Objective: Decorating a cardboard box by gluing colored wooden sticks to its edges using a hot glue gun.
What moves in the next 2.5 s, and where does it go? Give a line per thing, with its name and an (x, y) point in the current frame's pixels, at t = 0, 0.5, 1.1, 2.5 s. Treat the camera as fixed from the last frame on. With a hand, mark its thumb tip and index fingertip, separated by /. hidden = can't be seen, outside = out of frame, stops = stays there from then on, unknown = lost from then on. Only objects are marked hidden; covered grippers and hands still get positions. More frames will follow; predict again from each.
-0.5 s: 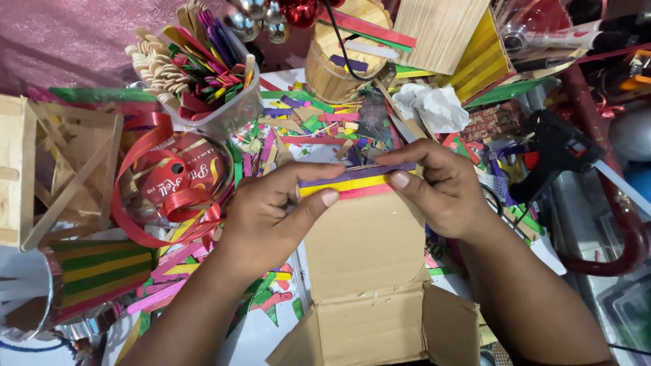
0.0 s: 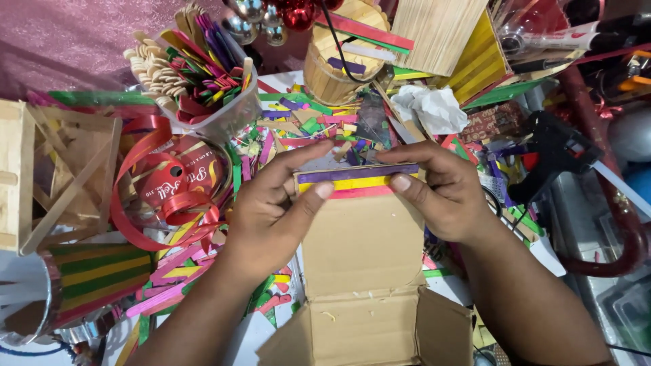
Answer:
left hand: (327, 185)/(327, 146) (335, 189)/(340, 180) (334, 178)/(338, 189) (310, 172)/(319, 162)
right hand: (398, 178)/(385, 157) (396, 179)/(384, 160) (393, 178)/(394, 178) (429, 75)/(412, 37)

